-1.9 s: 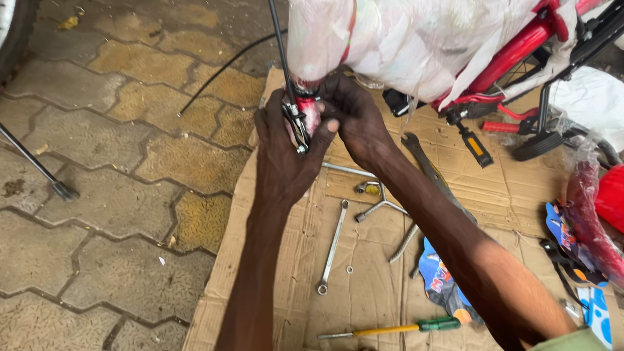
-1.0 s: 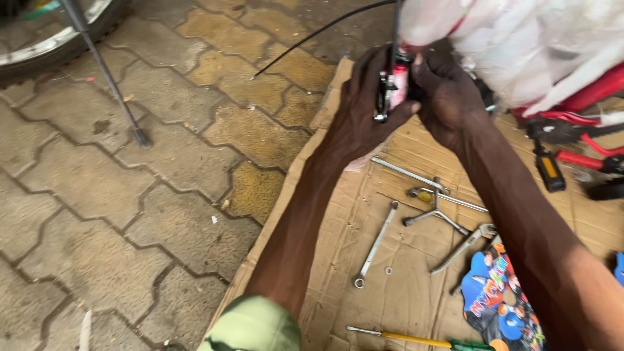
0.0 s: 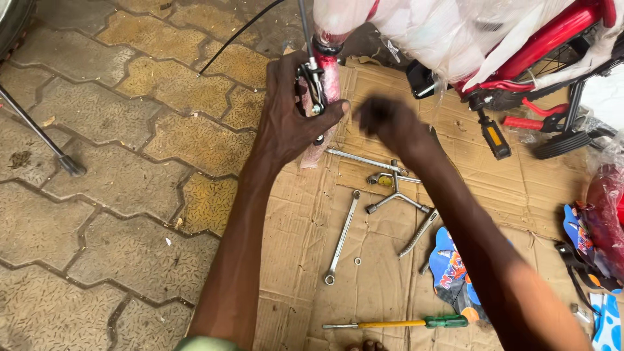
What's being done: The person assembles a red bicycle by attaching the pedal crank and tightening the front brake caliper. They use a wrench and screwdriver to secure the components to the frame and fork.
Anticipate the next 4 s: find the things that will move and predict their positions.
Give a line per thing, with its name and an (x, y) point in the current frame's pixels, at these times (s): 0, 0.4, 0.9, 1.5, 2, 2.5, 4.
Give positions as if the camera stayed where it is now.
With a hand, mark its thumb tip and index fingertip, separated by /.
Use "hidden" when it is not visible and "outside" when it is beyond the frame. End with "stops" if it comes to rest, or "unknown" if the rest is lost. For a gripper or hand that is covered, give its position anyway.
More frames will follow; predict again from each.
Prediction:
black brake caliper with cable: (312, 90) (298, 90) (286, 99) (270, 145) (283, 161) (279, 175) (268, 178)
black metal bracket: hidden hidden hidden hidden (401, 167) (315, 113) (223, 132)
small silver nut: (348, 124) (353, 164) (358, 206) stops
left hand: (346, 105)/(309, 51) (331, 101)/(303, 55) (301, 98)/(273, 71) (262, 148)/(267, 103) (280, 170)/(290, 130) (277, 178)/(294, 146) (286, 182)/(282, 141)
right hand: (369, 118)/(359, 119) (365, 216)/(364, 210) (559, 274)/(572, 271) (575, 272)/(610, 268) (416, 198)/(407, 195) (330, 131)/(321, 135) (273, 123)/(255, 117)

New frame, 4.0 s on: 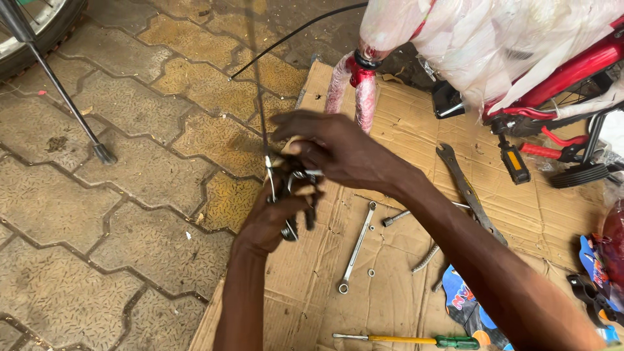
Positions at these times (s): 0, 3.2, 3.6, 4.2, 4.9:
black brake caliper with cable: (291, 195) (333, 102) (330, 100) (335, 105) (349, 110)
black metal bracket: (255, 148) (312, 40) (294, 29) (305, 67) (333, 80)
left hand: (308, 201)/(307, 160) (374, 121)/(348, 77) (369, 115)/(349, 79) (367, 149)/(347, 77) (383, 153)/(359, 75)

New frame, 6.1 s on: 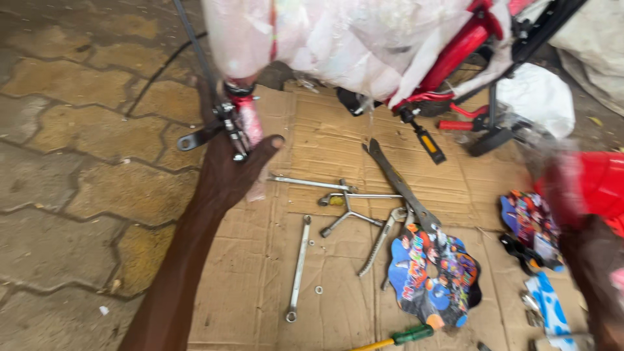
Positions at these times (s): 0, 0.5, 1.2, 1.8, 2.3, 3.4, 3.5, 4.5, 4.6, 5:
black metal bracket: (198, 138) (199, 120) (199, 131) (199, 130) (204, 132) (204, 143) (200, 139) (209, 142) stops
red plastic-wrapped mudguard: (570, 200) (517, 193) (181, 148) (204, 126) (159, 121) (164, 140) (148, 140) (103, 128) (112, 128) (129, 131)
left hand: (279, 144)/(254, 125) (218, 141)/(204, 91) (202, 125)/(197, 97) (209, 131)/(198, 109) (212, 130)/(223, 115) (218, 129)/(226, 120) (217, 131)/(224, 122) (221, 130)/(232, 123) stops
right hand: (532, 217)/(559, 225) (476, 180)/(492, 156) (367, 141)/(353, 96) (322, 133)/(308, 97) (307, 105)/(269, 81) (293, 120)/(262, 89) (292, 131)/(283, 92) (289, 125)/(284, 114) (269, 105)/(264, 98) (250, 97)/(245, 90)

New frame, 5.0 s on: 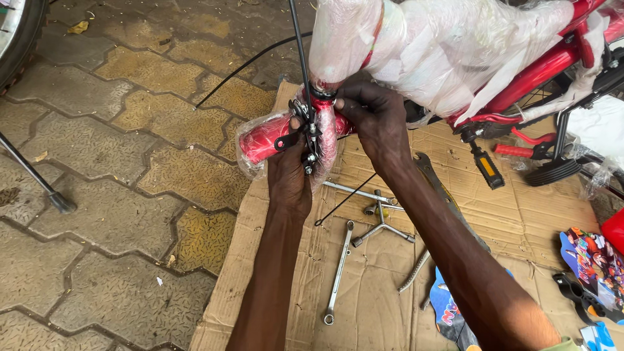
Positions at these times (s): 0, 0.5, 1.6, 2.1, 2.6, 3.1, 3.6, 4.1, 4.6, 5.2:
black metal bracket: (288, 140) (284, 139) (291, 135) (293, 135) (293, 136) (293, 137) (294, 135) (293, 138) (302, 140) (295, 143)
small silver nut: (349, 252) (349, 252) hidden (337, 107) (329, 108) hidden hidden hidden hidden hidden
left hand: (301, 133)/(312, 129) (299, 134)/(309, 129) (296, 130)/(309, 124) (301, 136)/(312, 133) (303, 136)/(312, 133) (301, 136)/(311, 132) (301, 138)/(312, 132) (294, 133)/(309, 132) (307, 131)/(316, 125) (290, 113)/(314, 108)
right hand: (337, 103)/(334, 96) (345, 111)/(343, 103) (358, 228)/(352, 222) (339, 114)/(337, 102) (332, 111)/(331, 100) (341, 93)/(336, 107) (342, 112)/(332, 102) (336, 110)/(332, 99) (340, 112)/(339, 105) (335, 109)/(339, 113)

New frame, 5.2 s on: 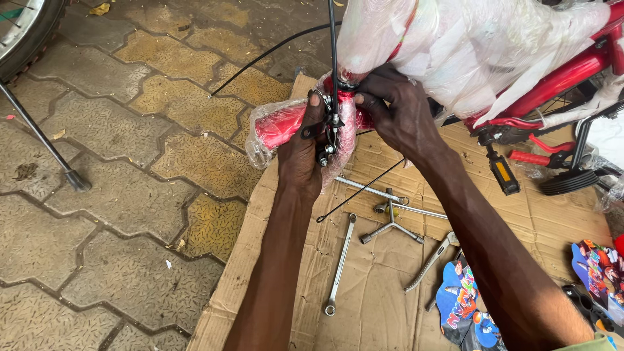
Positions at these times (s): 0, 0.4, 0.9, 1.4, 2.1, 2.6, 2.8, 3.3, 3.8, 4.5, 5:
black brake caliper with cable: (330, 127) (328, 131) (320, 100) (324, 156) (326, 132) (327, 131) (327, 131) (326, 133) (326, 128) stops
black metal bracket: (313, 131) (311, 132) (306, 129) (281, 51) (297, 65) stops
red plastic-wrapped mudguard: (336, 114) (335, 117) (343, 110) (285, 123) (343, 118) (345, 118) (341, 117) (335, 121) (336, 119) (336, 116) (337, 114)
silver ring spanner: (341, 264) (341, 264) (341, 264) (341, 264) (336, 265) (393, 234) (389, 155) (362, 162) (415, 113) (368, 166) (371, 156)
left hand: (312, 98)/(335, 95) (322, 98)/(334, 95) (320, 112)/(325, 103) (321, 112)/(318, 104) (323, 104)/(330, 100) (325, 104)/(332, 106) (324, 104)/(331, 104) (321, 104)/(338, 107) (320, 101)/(332, 106) (326, 105)/(338, 107) (325, 105)/(336, 110)
right hand: (356, 97)/(360, 102) (358, 97)/(356, 98) (328, 151)/(328, 117) (313, 70)/(300, 52) (336, 245)/(350, 220) (387, 209)/(388, 191) (377, 151)/(379, 124) (353, 134)/(353, 99) (370, 103)/(367, 101) (362, 125)/(359, 98) (362, 130)/(358, 102)

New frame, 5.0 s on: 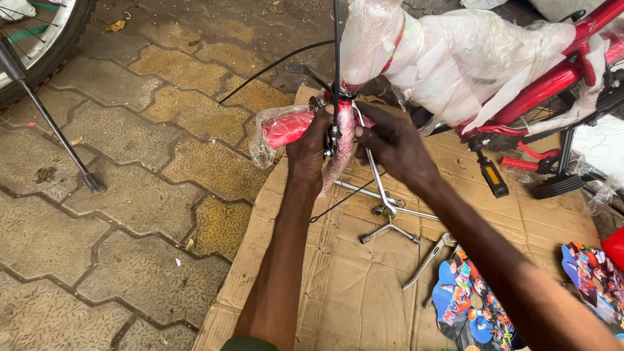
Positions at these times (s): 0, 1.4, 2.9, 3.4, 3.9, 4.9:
red plastic-wrapped mudguard: (339, 121) (340, 127) (338, 124) (327, 125) (335, 126) (339, 127)
silver ring spanner: (371, 160) (419, 136) (405, 149) (365, 167) (406, 158) (414, 143)
right hand: (362, 136)/(359, 110) (376, 115)/(369, 116) (371, 122)/(366, 114) (356, 140)/(351, 110) (377, 126)/(369, 115) (376, 115)/(367, 110)

